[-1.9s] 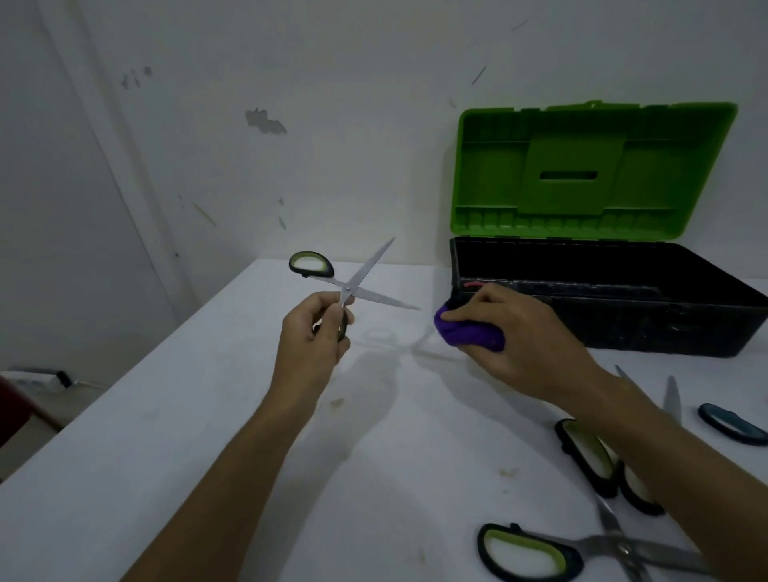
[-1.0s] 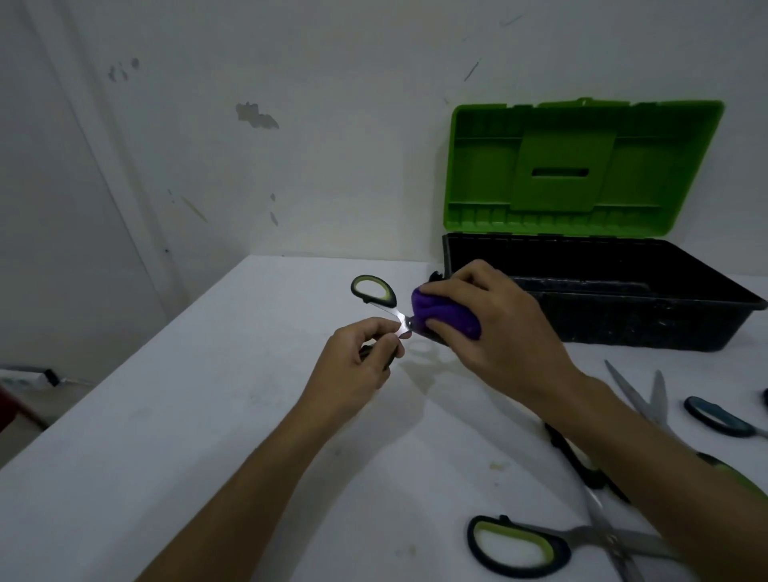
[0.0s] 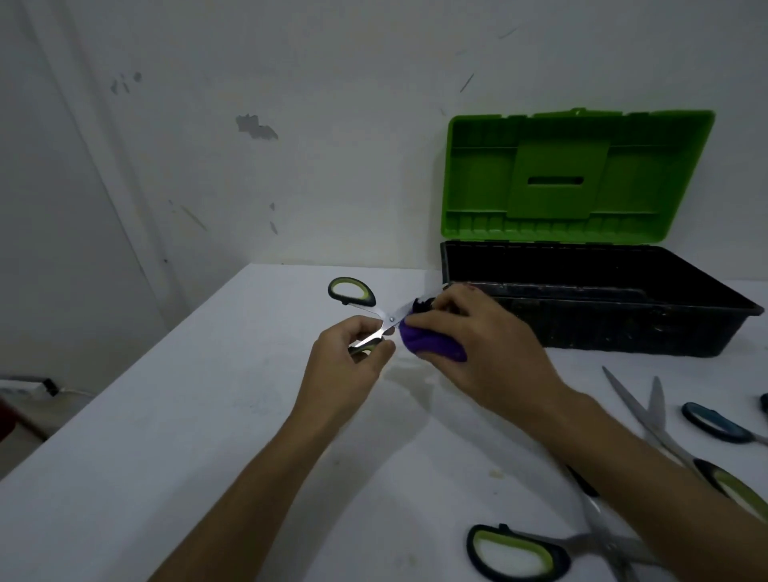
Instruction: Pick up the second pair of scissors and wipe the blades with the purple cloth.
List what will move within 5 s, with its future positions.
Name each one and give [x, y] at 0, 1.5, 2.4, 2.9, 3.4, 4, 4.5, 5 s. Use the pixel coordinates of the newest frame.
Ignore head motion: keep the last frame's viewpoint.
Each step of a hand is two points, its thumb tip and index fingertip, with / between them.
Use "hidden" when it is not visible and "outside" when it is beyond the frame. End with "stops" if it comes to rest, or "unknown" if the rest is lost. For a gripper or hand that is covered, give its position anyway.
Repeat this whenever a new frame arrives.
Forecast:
small black and green scissors: [390, 319] [366, 312] [387, 330] [387, 332] [416, 357] [423, 317] [499, 234] [540, 293]
purple cloth: [431, 338] [449, 330] [463, 313] [461, 317] [472, 300] [454, 304] [589, 219] [642, 240]
left hand: [392, 339]/[390, 325] [396, 331]/[402, 347] [395, 331]/[417, 350] [425, 353]/[399, 368] [436, 395]/[413, 398] [452, 338]/[428, 349] [504, 236]/[500, 265] [541, 296]/[559, 291]
right hand: [418, 357]/[411, 315] [425, 341]/[423, 305] [437, 324]/[438, 288] [435, 327]/[437, 290] [464, 312]/[455, 275] [454, 316]/[441, 287] [567, 232]/[568, 202] [623, 249]/[622, 230]

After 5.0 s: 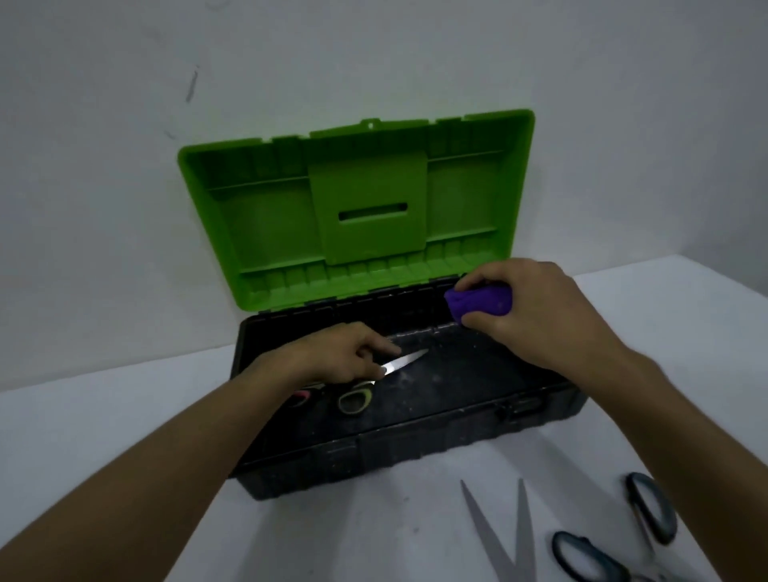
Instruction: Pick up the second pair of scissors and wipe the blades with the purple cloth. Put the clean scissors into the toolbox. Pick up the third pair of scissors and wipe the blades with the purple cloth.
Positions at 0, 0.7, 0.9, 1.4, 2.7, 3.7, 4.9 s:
small black and green scissors: [382, 371] [356, 448] [341, 493] hidden hidden hidden hidden
purple cloth: [479, 301] [519, 433] outside outside [157, 506] [163, 516] [130, 533]
left hand: [385, 370]/[407, 353] [415, 423]/[358, 464] outside outside outside outside outside
right hand: [460, 317]/[454, 289] [484, 453]/[478, 400] outside/[486, 560] outside [117, 551]/[100, 441] [126, 540]/[111, 487] outside/[71, 492]

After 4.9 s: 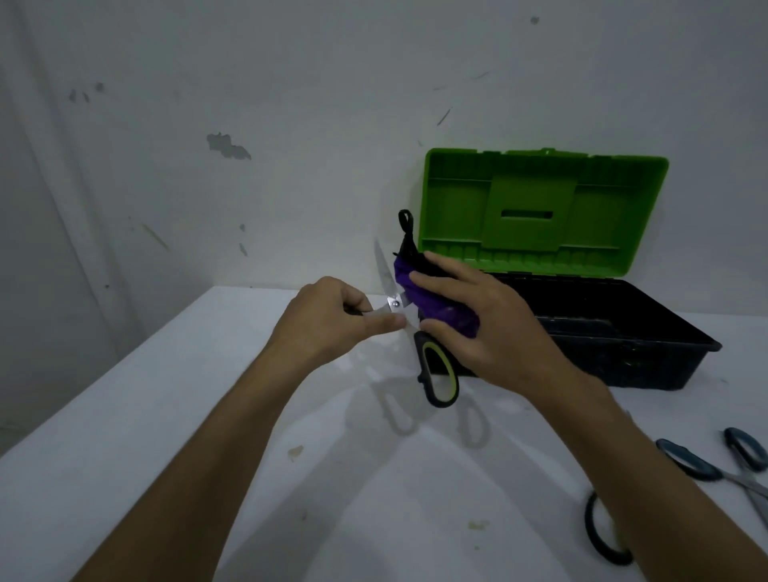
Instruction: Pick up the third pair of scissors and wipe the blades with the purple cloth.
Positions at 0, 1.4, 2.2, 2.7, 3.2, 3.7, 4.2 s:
large black and green scissors: [397, 304] [410, 312] [419, 316] [412, 321] [447, 353] [453, 356] [427, 349]
purple cloth: [432, 298] [483, 275] [440, 295] [445, 298] [469, 282] [499, 260] [439, 324]
left hand: [410, 314]/[365, 335] [419, 323]/[377, 339] [433, 311]/[382, 336] [423, 329]/[366, 292] [452, 373]/[396, 306] [458, 375]/[404, 311] [432, 356]/[378, 300]
right hand: [422, 323]/[412, 270] [470, 294]/[475, 257] [434, 316]/[433, 277] [446, 316]/[434, 281] [475, 300]/[456, 266] [491, 279]/[487, 236] [429, 340]/[413, 313]

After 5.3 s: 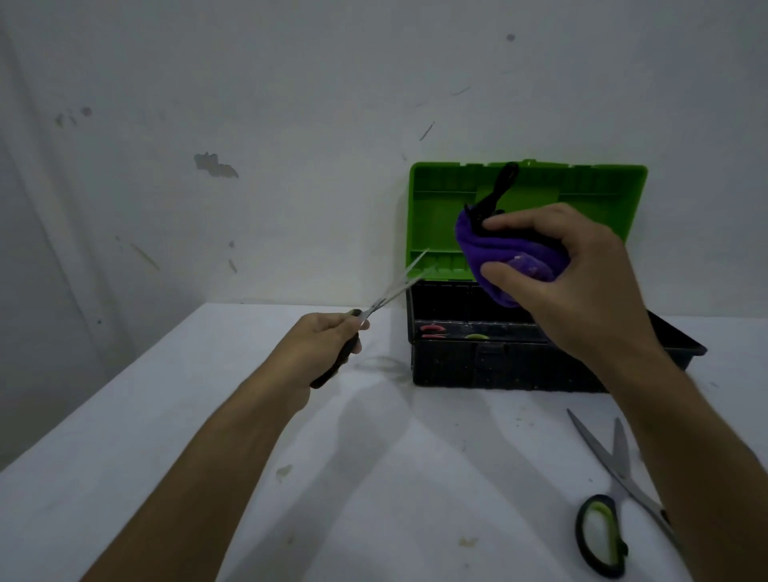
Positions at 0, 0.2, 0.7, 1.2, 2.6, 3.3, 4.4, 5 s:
purple cloth: [506, 254] [508, 254] [417, 319] [424, 321] [425, 332] [406, 346] [417, 329] [415, 336]
left hand: [360, 317]/[370, 332] [366, 322]/[373, 324] [385, 323]/[383, 310] [377, 318]/[375, 305] [370, 320]/[368, 312] [368, 320]/[367, 315] [373, 331]/[381, 323] [379, 336]/[387, 330]
right hand: [482, 267]/[488, 219] [483, 268]/[489, 216] [403, 333]/[404, 286] [413, 342]/[421, 296] [440, 339]/[402, 296] [414, 363]/[381, 323] [412, 341]/[408, 289] [396, 350]/[409, 309]

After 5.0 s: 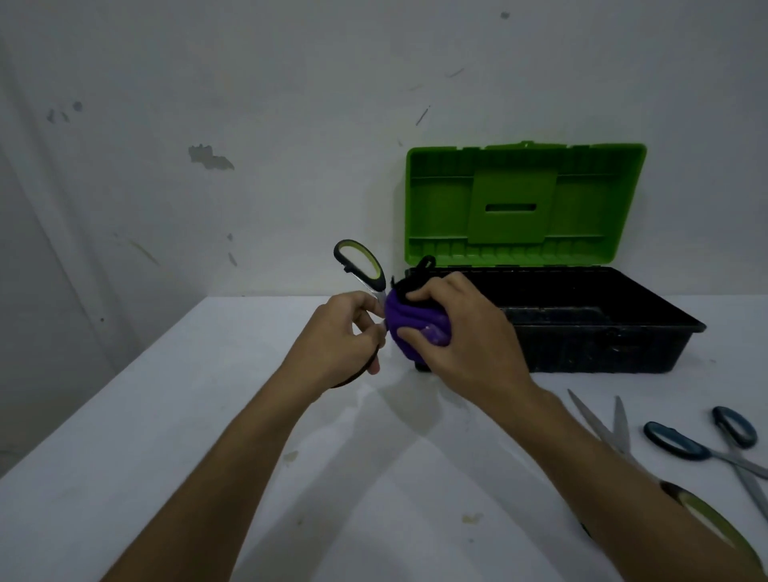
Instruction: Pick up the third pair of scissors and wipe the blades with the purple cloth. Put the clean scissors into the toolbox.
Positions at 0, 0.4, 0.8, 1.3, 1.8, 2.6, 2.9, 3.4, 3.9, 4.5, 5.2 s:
large black and green scissors: [383, 305] [393, 323] [378, 315] [362, 289] [359, 294] [396, 318] [436, 280] [526, 272] [535, 326] [590, 306] [590, 306]
large black and green scissors: [622, 451] [622, 451] [622, 451] [622, 451] [622, 451] [622, 451] [622, 451] [622, 451] [622, 451] [622, 451] [665, 428]
purple cloth: [415, 320] [461, 295] [482, 296] [489, 278] [456, 291] [418, 283] [496, 227] [604, 242] [619, 270] [683, 297] [666, 389]
left hand: [380, 322]/[388, 316] [374, 326]/[382, 319] [363, 321]/[367, 311] [353, 300]/[363, 282] [368, 300]/[379, 312] [426, 324]/[416, 327] [447, 310]/[431, 317] [531, 269]/[488, 272] [557, 318]/[524, 321] [582, 284]/[572, 300] [561, 442]/[545, 440]
right hand: [397, 335]/[409, 294] [443, 302]/[458, 270] [465, 299]/[477, 270] [468, 266]/[482, 238] [440, 280]/[448, 253] [417, 286]/[399, 254] [492, 225]/[487, 201] [595, 238]/[594, 218] [607, 264]/[605, 245] [671, 290]/[671, 266] [652, 381]/[648, 344]

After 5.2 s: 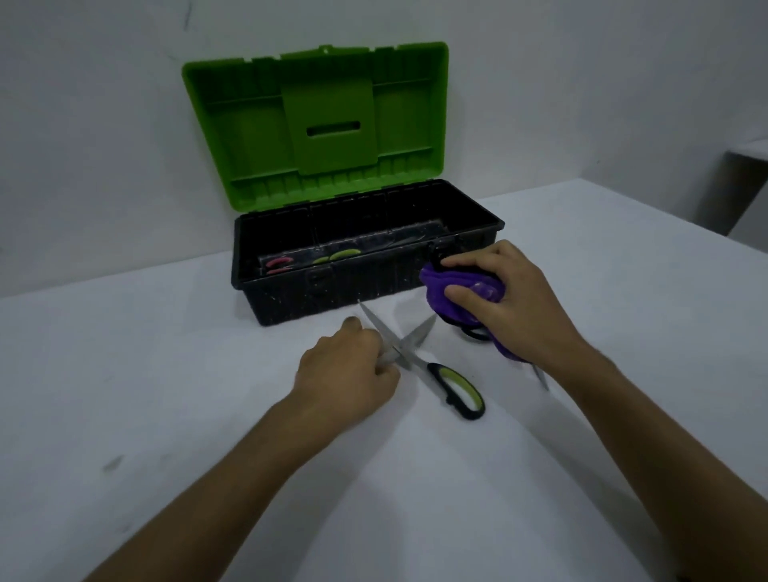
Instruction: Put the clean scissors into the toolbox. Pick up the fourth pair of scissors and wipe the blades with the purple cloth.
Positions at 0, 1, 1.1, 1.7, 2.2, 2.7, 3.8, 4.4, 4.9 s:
large black and green scissors: [402, 349] [253, 358] [248, 359] [228, 366] [216, 357] [211, 364] [225, 358] [210, 348] [231, 363]
purple cloth: [461, 293] [281, 307] [279, 304] [237, 328] [223, 295] [192, 348] [261, 283] [208, 318] [183, 292]
left hand: [389, 360]/[378, 362] [227, 379]/[213, 402] [223, 379]/[207, 404] [196, 389]/[185, 412] [180, 385]/[169, 411] [183, 384]/[170, 407] [181, 380]/[178, 425] [170, 380]/[187, 395] [189, 396]/[186, 427]
right hand: [449, 289]/[446, 255] [284, 310]/[260, 275] [283, 314]/[263, 272] [227, 329]/[217, 290] [226, 277]/[229, 273] [219, 378]/[188, 357] [271, 311]/[258, 267] [222, 350]/[198, 300] [208, 308]/[178, 285]

